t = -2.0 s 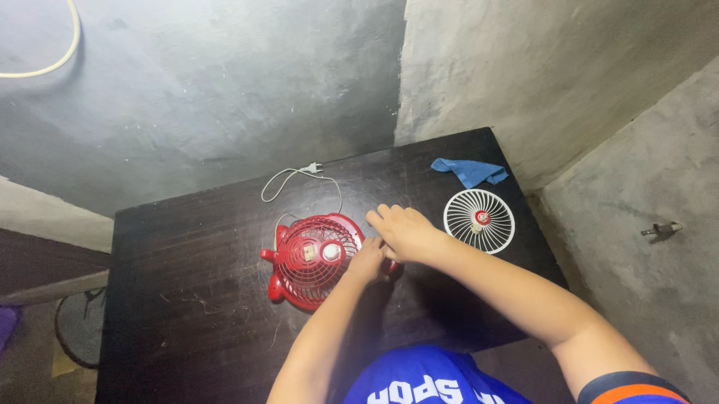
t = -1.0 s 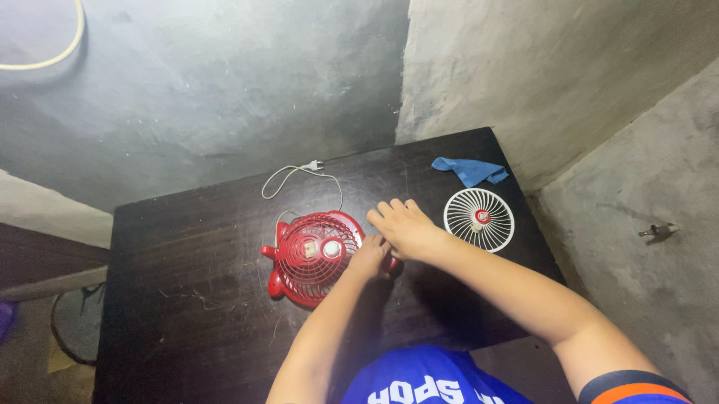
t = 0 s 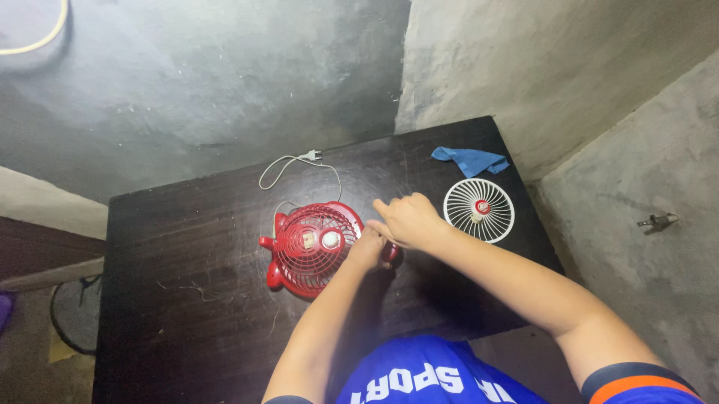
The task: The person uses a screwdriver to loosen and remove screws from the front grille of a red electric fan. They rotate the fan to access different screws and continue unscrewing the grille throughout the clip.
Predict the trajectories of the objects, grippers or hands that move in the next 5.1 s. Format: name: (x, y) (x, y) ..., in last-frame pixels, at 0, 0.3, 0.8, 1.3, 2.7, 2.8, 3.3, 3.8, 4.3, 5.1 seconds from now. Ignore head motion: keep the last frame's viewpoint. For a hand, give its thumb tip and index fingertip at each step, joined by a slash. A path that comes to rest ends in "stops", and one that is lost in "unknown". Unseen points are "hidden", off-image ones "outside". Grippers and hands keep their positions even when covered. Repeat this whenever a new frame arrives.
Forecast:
right hand: (374, 228)/(385, 211) (387, 234)/(379, 211) (380, 226)/(386, 208) (385, 229)/(375, 206) (383, 237)/(377, 218) (382, 237)/(381, 221) (380, 228)/(383, 202) (382, 232)/(389, 217) (392, 227)/(391, 212) (398, 220)/(397, 211)

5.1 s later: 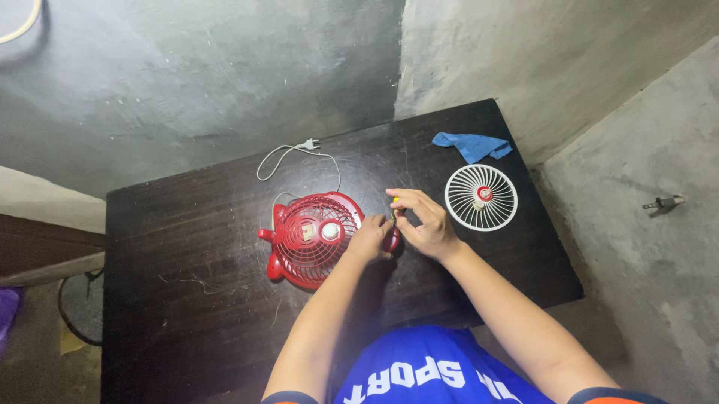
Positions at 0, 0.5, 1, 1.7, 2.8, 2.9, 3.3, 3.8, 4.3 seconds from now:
right hand: (398, 212)/(397, 203) (398, 217)/(396, 206) (398, 218)/(396, 207) (385, 221)/(396, 209) (394, 217)/(392, 207) stops

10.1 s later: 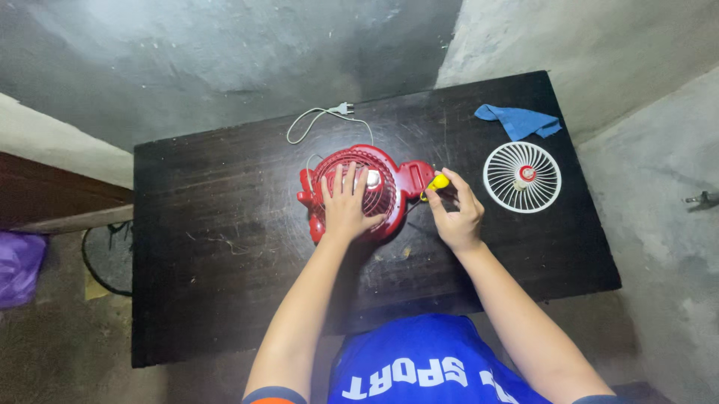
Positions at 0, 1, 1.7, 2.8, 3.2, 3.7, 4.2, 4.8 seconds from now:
yellow-handled screwdriver: (436, 185) (329, 209) (315, 216) (297, 210) (304, 215) (300, 208) stops
left hand: (383, 219)/(364, 169) (337, 236)/(323, 209) (338, 239)/(325, 211) (337, 239)/(328, 215) (337, 239)/(329, 216) (336, 239)/(324, 212) (335, 239)/(324, 215) (340, 232)/(323, 211)
right hand: (429, 191)/(446, 168) (328, 218)/(324, 193) (319, 227)/(309, 201) (293, 218)/(291, 198) (294, 223)/(298, 206) (303, 221)/(296, 208) (301, 224)/(296, 208) (290, 219)/(292, 206)

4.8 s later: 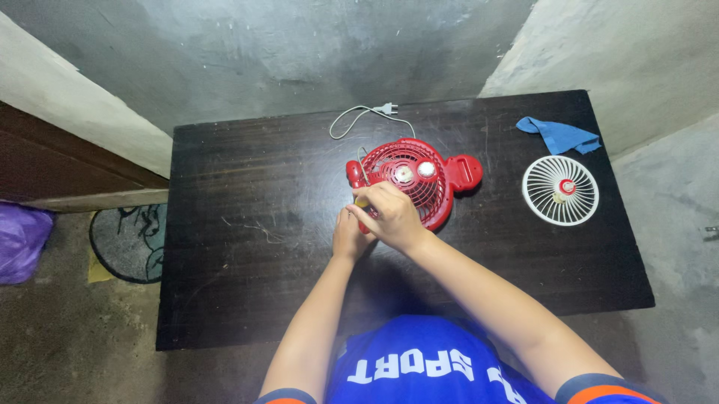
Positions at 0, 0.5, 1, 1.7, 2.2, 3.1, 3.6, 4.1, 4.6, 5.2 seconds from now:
right hand: (351, 208)/(356, 196) (358, 215)/(357, 196) (362, 210)/(356, 196) (355, 223)/(350, 207) (348, 213)/(351, 198) (358, 208)/(356, 190) (344, 204)/(363, 197) (343, 205)/(357, 198) (359, 214)/(343, 190) (345, 212)/(352, 185)

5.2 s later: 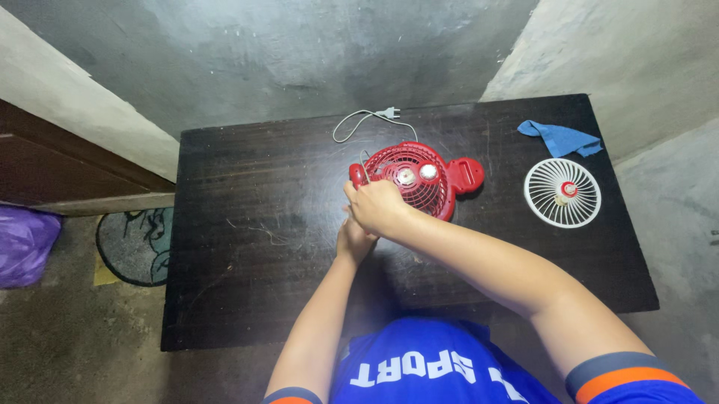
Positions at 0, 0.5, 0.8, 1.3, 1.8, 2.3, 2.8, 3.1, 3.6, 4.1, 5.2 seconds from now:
right hand: (350, 214)/(357, 188) (368, 221)/(353, 194) (353, 211)/(364, 191) (346, 210)/(351, 181) (357, 210)/(349, 185) (364, 228)/(344, 187) (366, 217)/(349, 184) (371, 222)/(343, 187) (345, 203)/(352, 191) (364, 216)/(357, 191) (360, 219)/(339, 187)

